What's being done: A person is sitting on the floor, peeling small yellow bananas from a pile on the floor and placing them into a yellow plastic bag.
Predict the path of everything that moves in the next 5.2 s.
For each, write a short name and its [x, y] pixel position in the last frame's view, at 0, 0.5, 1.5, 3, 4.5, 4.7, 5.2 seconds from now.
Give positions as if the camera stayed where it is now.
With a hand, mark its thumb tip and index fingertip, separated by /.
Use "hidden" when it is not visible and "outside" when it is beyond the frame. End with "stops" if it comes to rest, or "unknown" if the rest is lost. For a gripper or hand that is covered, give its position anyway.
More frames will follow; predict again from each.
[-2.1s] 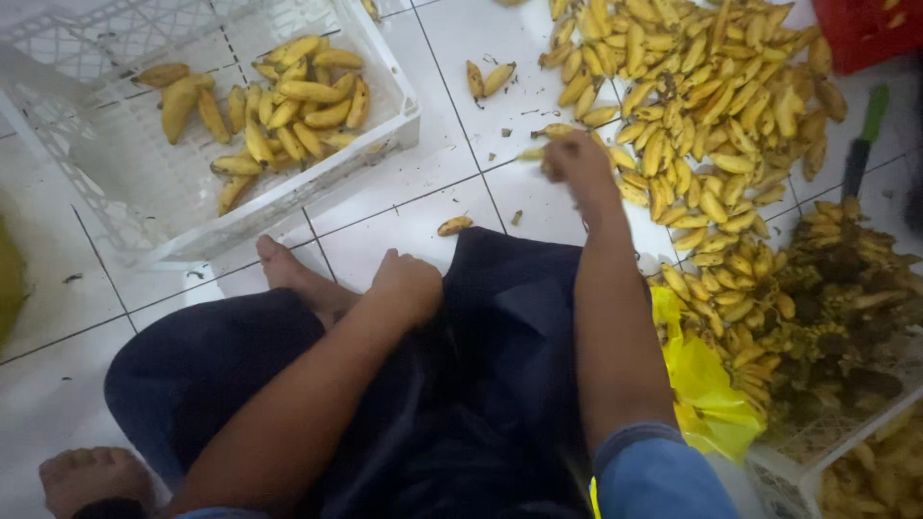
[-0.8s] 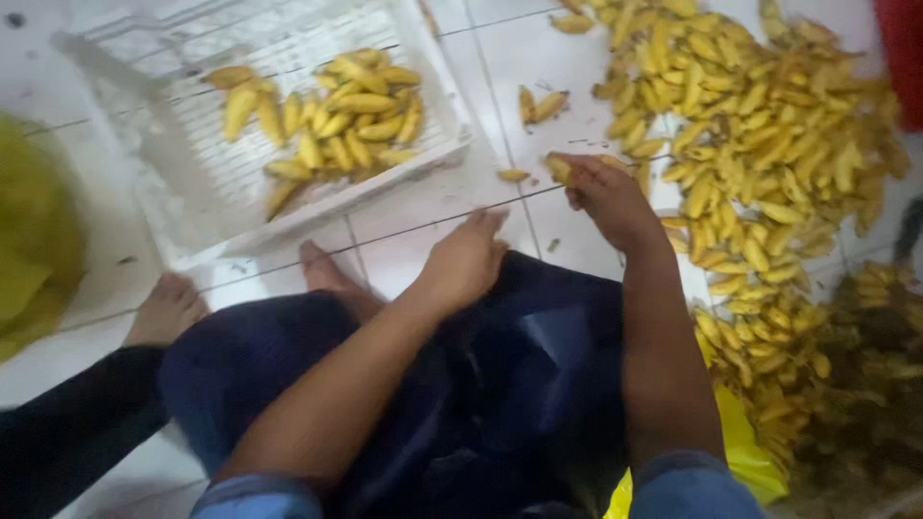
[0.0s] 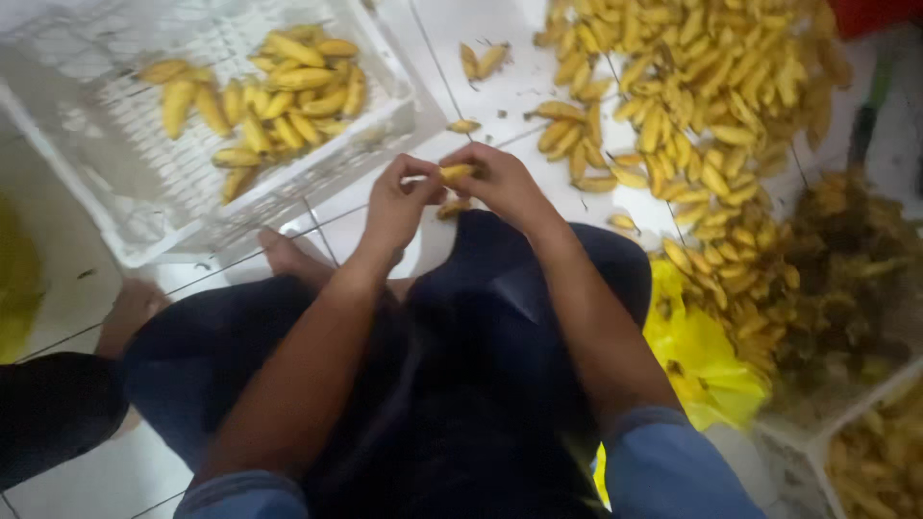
small yellow banana: [457, 172] [370, 120] hidden hidden hidden hidden hidden
slender yellow banana: hidden hidden [498, 147] [444, 162] hidden hidden hidden
pair of yellow bananas: hidden hidden hidden hidden [762, 98] [764, 72] [678, 70]
left hand: [439, 182]/[436, 179] [357, 141]/[355, 144] [452, 187]/[449, 151] [430, 182]/[429, 167] [523, 294]/[543, 235] [517, 301]/[510, 243] [494, 224]/[488, 198]
right hand: [448, 192]/[444, 174] [580, 119]/[575, 116] [521, 149]/[507, 138] [510, 135]/[497, 116] [741, 112]/[759, 117] [743, 71]/[771, 70] [664, 76]/[659, 81]

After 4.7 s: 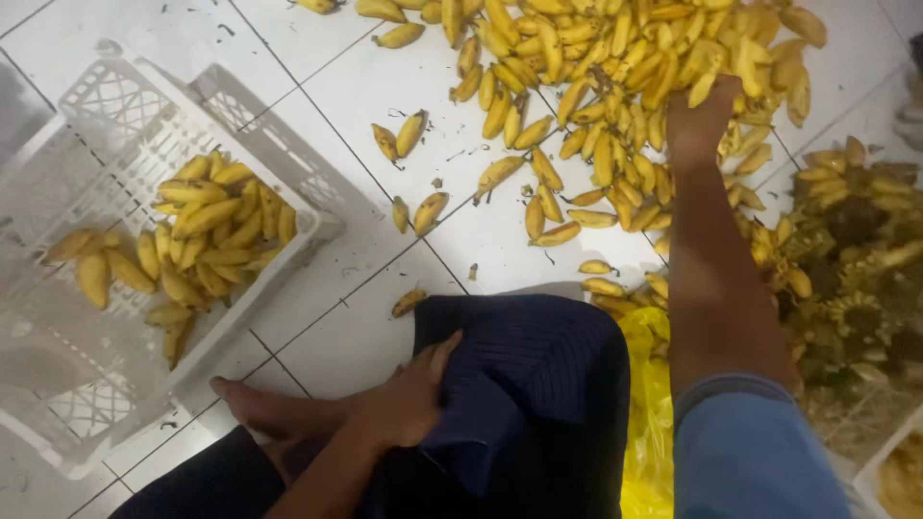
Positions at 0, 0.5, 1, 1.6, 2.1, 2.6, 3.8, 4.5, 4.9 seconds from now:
pair of yellow bananas: [702, 89] [591, 131] [387, 311] [228, 228] [228, 228] [228, 228] hidden hidden hidden
tiny greenish-yellow banana: [399, 213] [399, 213] [399, 213] [399, 213] [399, 213] [399, 213] [435, 187] hidden hidden
short yellow banana: hidden hidden hidden hidden [615, 214] [554, 242] [381, 325] [386, 342] [379, 336]
left hand: [475, 417]/[461, 338] [431, 338]/[422, 304] [386, 321]/[400, 297] [282, 296]/[293, 267] [358, 305]/[367, 286] [365, 312]/[375, 292] [374, 312]/[388, 296] [385, 329]/[397, 318] [374, 312]/[396, 317]
right hand: [681, 80]/[714, 74] [583, 129]/[580, 132] [394, 367]/[385, 291] [634, 277]/[628, 274] [594, 227]/[619, 214] [551, 265]/[560, 239] [423, 216]/[431, 185] outside [526, 255]/[530, 197]

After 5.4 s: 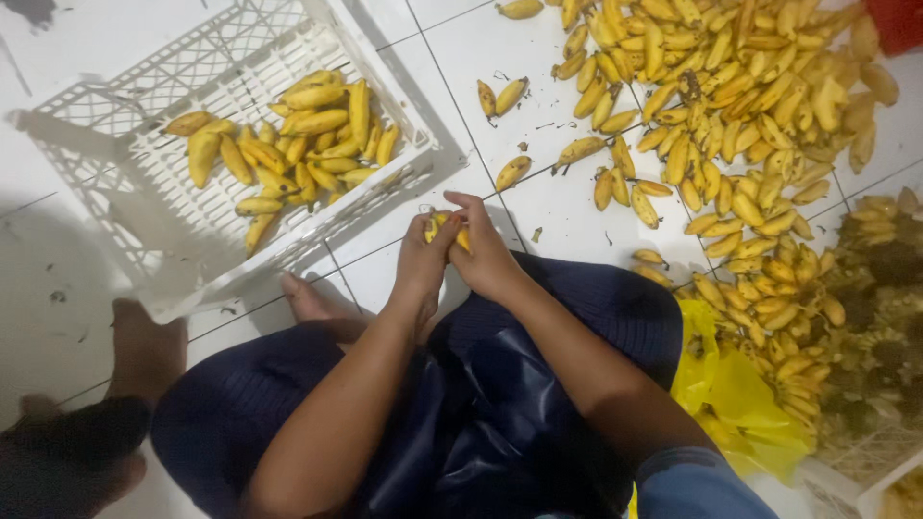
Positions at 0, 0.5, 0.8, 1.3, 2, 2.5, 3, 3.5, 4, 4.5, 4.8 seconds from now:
short yellow banana: [434, 226] [440, 240] [448, 239] [458, 240] [456, 244] [416, 231] [389, 224] [412, 228] hidden hidden hidden
golden yellow banana: [459, 234] [457, 235] [465, 239] [475, 239] [468, 232] [425, 216] [402, 202] [466, 201] [375, 147] hidden hidden
handful of yellow bananas: hidden hidden [622, 121] [578, 66] [503, 116] [482, 167] hidden hidden hidden hidden hidden
left hand: [464, 224]/[454, 226] [442, 211]/[444, 209] [464, 224]/[461, 215] [487, 243]/[481, 235] [487, 238]/[483, 236] [405, 189]/[424, 175] [374, 181]/[401, 160] [413, 189]/[420, 197] [274, 188]/[256, 183] [561, 361]/[572, 296] [541, 347]/[515, 291]
right hand: [452, 248]/[450, 200] [586, 142]/[585, 148] [606, 132]/[627, 121] [572, 82]/[591, 52] [500, 143]/[504, 128] [481, 171]/[459, 163] [400, 139]/[378, 118] [481, 191]/[486, 183] [403, 185]/[415, 125] [570, 116]/[586, 88] [571, 136]/[557, 126]

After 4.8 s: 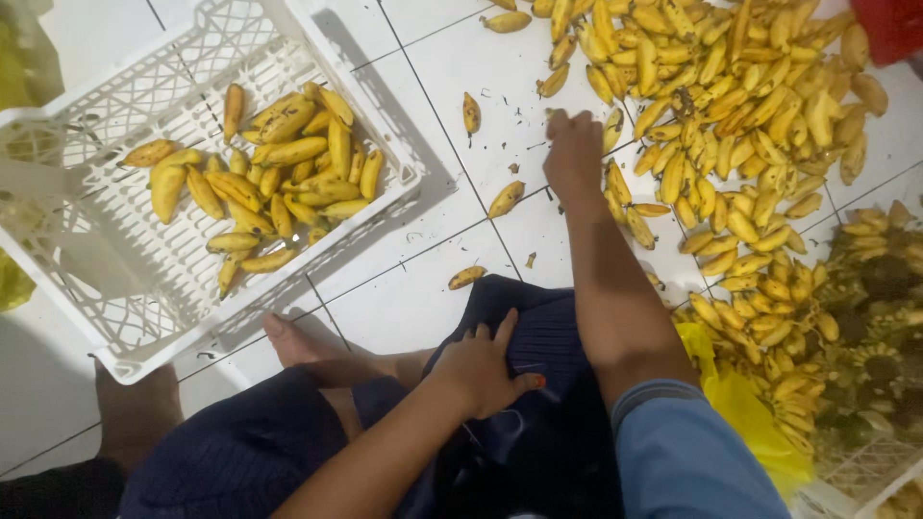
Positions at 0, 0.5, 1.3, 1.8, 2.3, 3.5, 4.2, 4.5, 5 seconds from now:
brown-spotted yellow banana: [506, 199] [476, 224] [438, 242] [438, 242] [438, 242] hidden hidden hidden hidden
long-stemmed yellow banana: [575, 177] [575, 177] [575, 177] [516, 207] [445, 215] stops
handful of small yellow bananas: hidden hidden hidden [530, 238] [473, 219] [425, 259] [435, 269] [435, 269] [434, 261]
left hand: [544, 385]/[513, 321] [471, 300]/[467, 275] [464, 303]/[454, 291] [508, 331]/[494, 307] [449, 310]/[445, 299] [415, 280]/[407, 255] [425, 268]/[434, 252] [424, 266]/[431, 252] [430, 270]/[434, 263]
right hand: [567, 154]/[552, 144] [494, 231]/[482, 221] [578, 206]/[625, 190] [520, 264]/[549, 215] [476, 256]/[481, 207] [434, 275]/[432, 239] [453, 292]/[444, 247] [448, 288]/[438, 251] [465, 260]/[453, 231]

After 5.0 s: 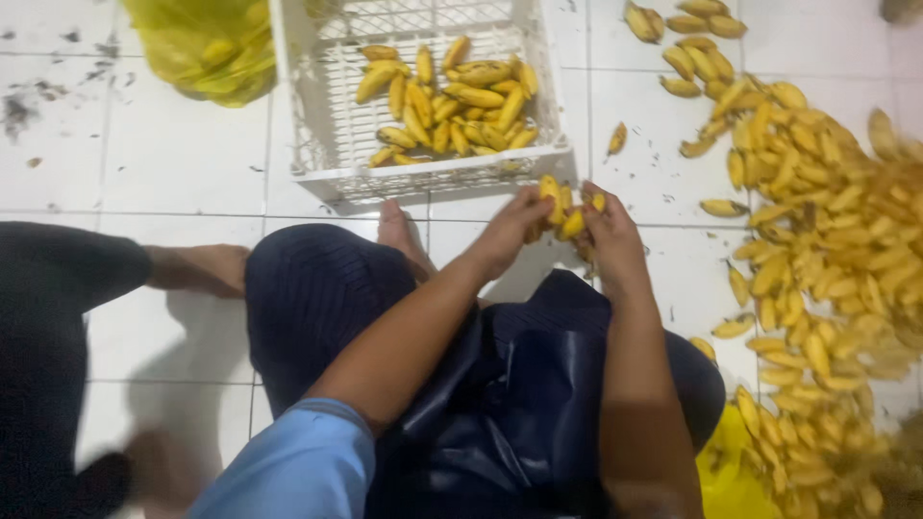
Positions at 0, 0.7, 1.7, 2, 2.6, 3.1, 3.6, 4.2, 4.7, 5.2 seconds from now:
handful of small yellow bananas: [561, 208] [518, 170] hidden hidden hidden hidden hidden hidden hidden hidden
few small yellow bananas: hidden hidden [582, 225] [582, 225] [582, 225] [582, 225] [582, 225] [582, 225] [584, 223] [547, 205]
left hand: [557, 209]/[559, 210] [545, 179]/[533, 176] outside outside [285, 154]/[295, 140] [376, 255]/[353, 244] [456, 306]/[439, 298] [475, 254]/[503, 246] [505, 266]/[512, 245] [534, 205]/[542, 187]
right hand: [588, 215]/[586, 194] [595, 207]/[587, 197] [607, 188]/[599, 188] [599, 182]/[593, 182] [613, 192]/[597, 197] [589, 221]/[619, 207] [557, 257]/[587, 213] [587, 234]/[602, 216] [580, 238]/[590, 224] [552, 225]/[557, 205]

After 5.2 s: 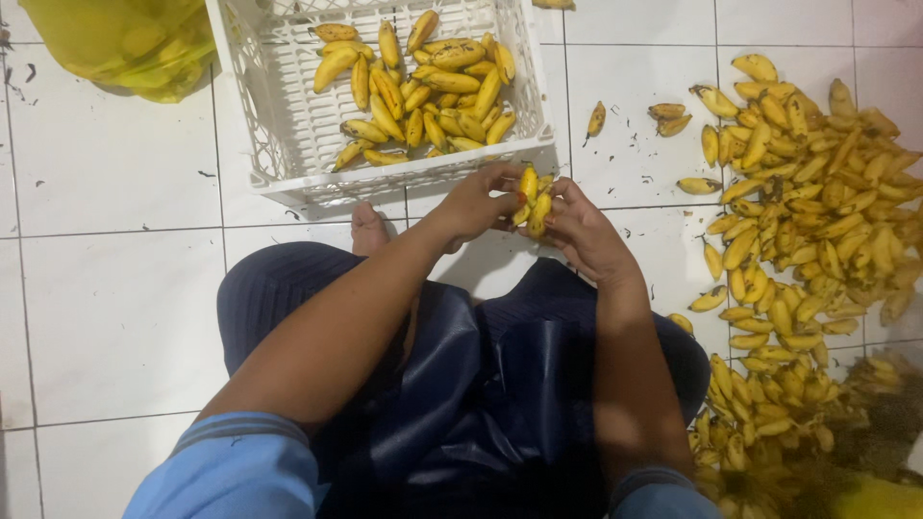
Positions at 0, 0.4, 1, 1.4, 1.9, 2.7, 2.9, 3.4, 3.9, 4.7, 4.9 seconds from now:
few small yellow bananas: [534, 202] [521, 199] [517, 190] [527, 204] [527, 202] [503, 182] [505, 183] [505, 186] [511, 186] [438, 128] [386, 118]
left hand: [523, 205]/[527, 183] [522, 213]/[519, 196] [509, 189]/[527, 192] [518, 177]/[518, 203] [529, 215]/[523, 212] [525, 201]/[502, 181] [528, 200]/[509, 181] [526, 194]/[516, 187] [536, 203]/[529, 185] [472, 135]/[466, 135] [406, 117]/[402, 109]
right hand: [543, 228]/[547, 206] [565, 212]/[567, 191] [547, 243]/[546, 238] [541, 225]/[534, 212] [534, 231]/[534, 200] [522, 224]/[521, 197] [522, 236]/[525, 209] [538, 214]/[530, 215] [551, 206]/[534, 202] [560, 204]/[566, 211] [545, 223]/[545, 190]

